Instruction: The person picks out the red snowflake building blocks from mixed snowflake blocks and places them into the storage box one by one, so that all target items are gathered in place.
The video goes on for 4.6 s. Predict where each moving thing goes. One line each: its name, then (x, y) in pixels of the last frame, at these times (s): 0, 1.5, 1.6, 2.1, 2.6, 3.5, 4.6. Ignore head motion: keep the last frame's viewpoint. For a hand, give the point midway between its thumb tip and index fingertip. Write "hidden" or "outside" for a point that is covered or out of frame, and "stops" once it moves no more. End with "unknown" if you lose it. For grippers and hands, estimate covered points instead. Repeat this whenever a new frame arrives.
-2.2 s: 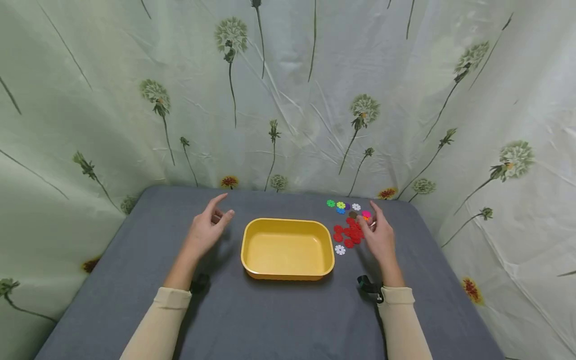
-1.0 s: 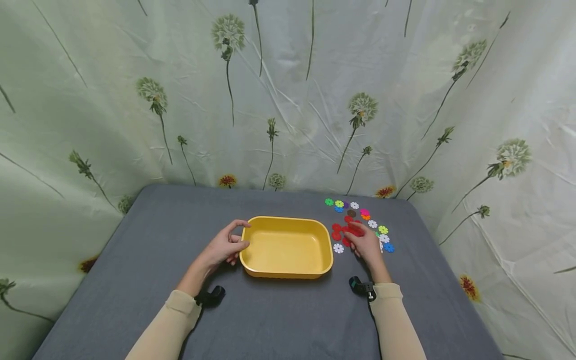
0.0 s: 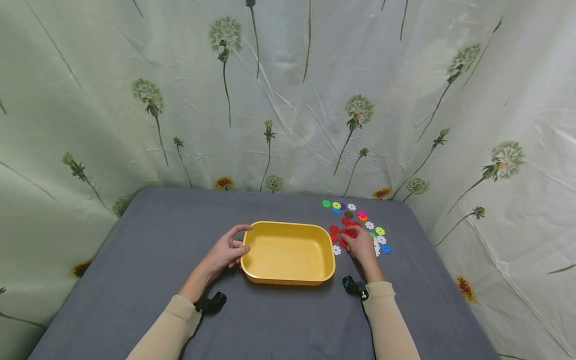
red snowflake block: (345, 232) (334, 219) (331, 218) (307, 221) (283, 230) (267, 242) (265, 246)
right hand: (342, 233) (333, 219) (328, 219) (305, 222) (281, 231) (268, 243) (266, 246)

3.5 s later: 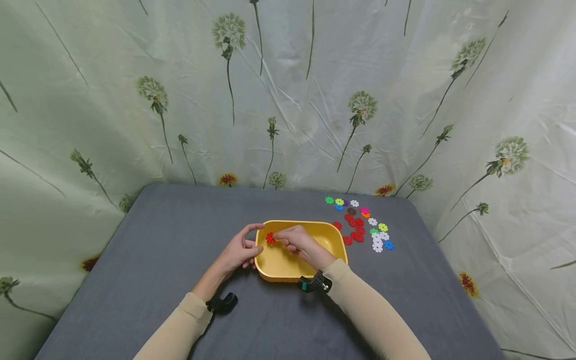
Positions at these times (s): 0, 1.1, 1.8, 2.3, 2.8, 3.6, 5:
red snowflake block: (337, 226) (337, 226) (337, 226) (337, 226) (337, 226) (340, 227) (311, 212)
right hand: (272, 239) (270, 242) (321, 209) (339, 217) (337, 223) (338, 228) (310, 211)

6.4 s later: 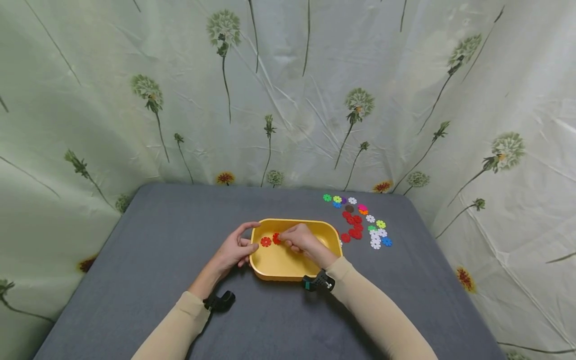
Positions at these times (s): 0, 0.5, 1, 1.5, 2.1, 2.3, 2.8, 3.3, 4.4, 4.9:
red snowflake block: hidden hidden hidden hidden (338, 233) (338, 233) (338, 233) (338, 231) (325, 212) (295, 221)
right hand: (274, 242) (276, 243) (280, 238) (306, 215) (337, 217) (336, 224) (332, 231) (336, 236) (321, 214) (290, 223)

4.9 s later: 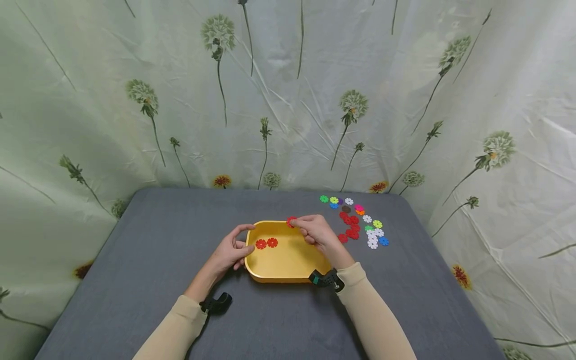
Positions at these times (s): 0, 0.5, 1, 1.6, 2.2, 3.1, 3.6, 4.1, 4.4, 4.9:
red snowflake block: (292, 222) (285, 234) (284, 238) (283, 240) stops
right hand: (287, 225) (281, 239) (281, 244) (282, 244) (283, 244) (306, 221) (340, 216) (342, 233) (341, 237) (343, 242)

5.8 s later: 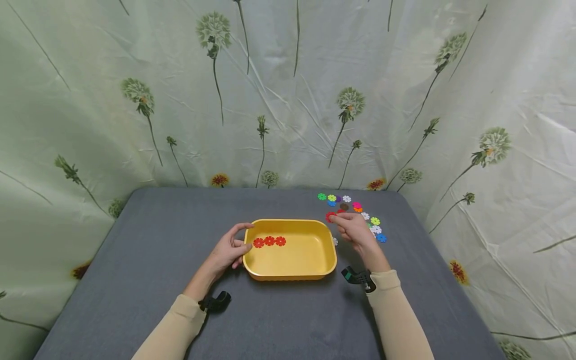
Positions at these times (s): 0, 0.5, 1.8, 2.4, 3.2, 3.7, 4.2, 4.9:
red snowflake block: (331, 216) (305, 217) (290, 239) stops
right hand: (327, 220) (301, 221) (290, 243) (311, 221) (351, 214) (351, 216) (352, 221) (346, 216)

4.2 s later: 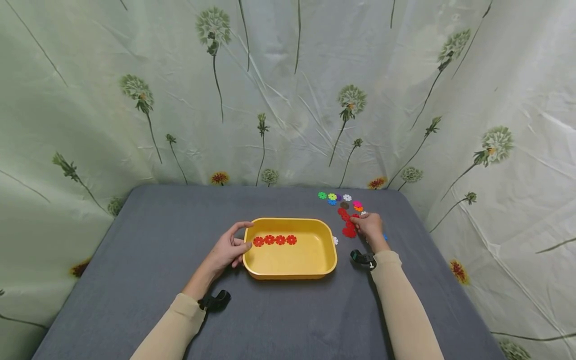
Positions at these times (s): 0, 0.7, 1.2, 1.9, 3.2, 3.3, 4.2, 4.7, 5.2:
red snowflake block: (355, 217) (350, 211) (333, 211) (303, 224) (301, 236) stops
right hand: (353, 220) (346, 215) (328, 214) (297, 227) (301, 240) (301, 239) (328, 217) (352, 220) (352, 232)

